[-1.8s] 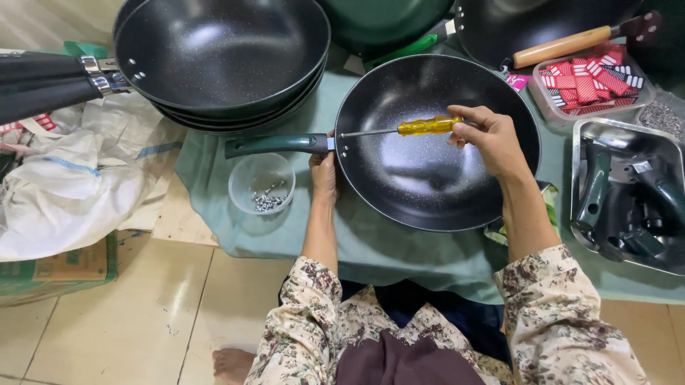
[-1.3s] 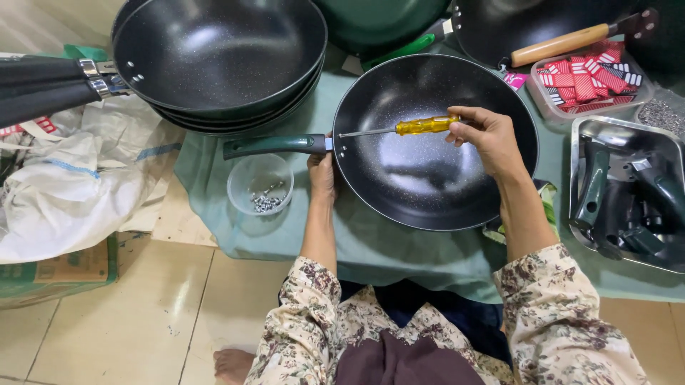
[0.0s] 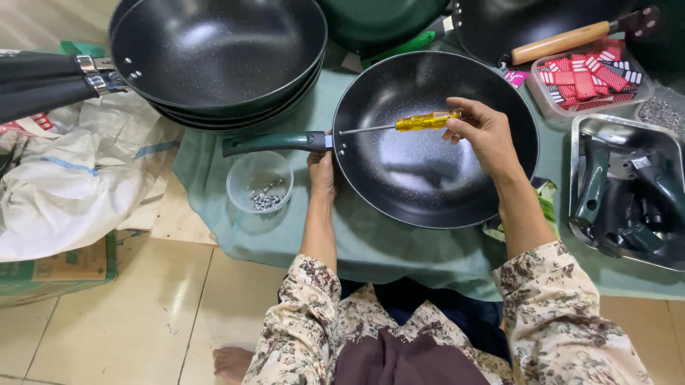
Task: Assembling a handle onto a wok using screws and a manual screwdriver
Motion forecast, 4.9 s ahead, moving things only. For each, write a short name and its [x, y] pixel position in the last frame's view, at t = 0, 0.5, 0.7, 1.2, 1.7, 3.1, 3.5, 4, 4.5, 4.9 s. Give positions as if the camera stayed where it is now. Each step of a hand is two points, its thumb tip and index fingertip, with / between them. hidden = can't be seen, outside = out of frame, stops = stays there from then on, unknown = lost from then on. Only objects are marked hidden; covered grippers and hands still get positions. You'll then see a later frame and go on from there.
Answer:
right hand: [446, 122]/[449, 103] [448, 127]/[446, 114] [448, 132]/[447, 114] [450, 130]/[449, 119] [451, 132]/[450, 119] [450, 132]/[449, 117] [455, 126]/[451, 111] stops

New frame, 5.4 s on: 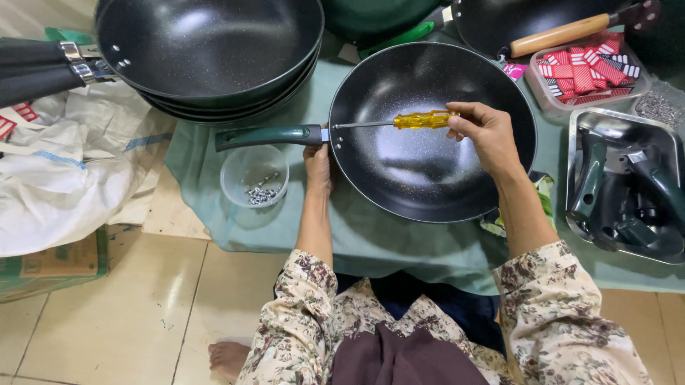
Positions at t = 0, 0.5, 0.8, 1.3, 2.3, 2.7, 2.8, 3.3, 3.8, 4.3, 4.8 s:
yellow-handled screwdriver: [407, 121] [407, 126] [416, 132] [411, 136] stops
left hand: [333, 134]/[328, 126] [332, 134]/[329, 129] [330, 136]/[330, 138] stops
right hand: [449, 121]/[450, 106] [447, 124]/[444, 112] [461, 130]/[457, 116] [454, 134]/[450, 122] [456, 126]/[451, 115] [454, 136]/[451, 116] [456, 132]/[452, 114] [455, 133]/[453, 115] [455, 130]/[450, 122] [454, 136]/[454, 124] [455, 134]/[454, 118]

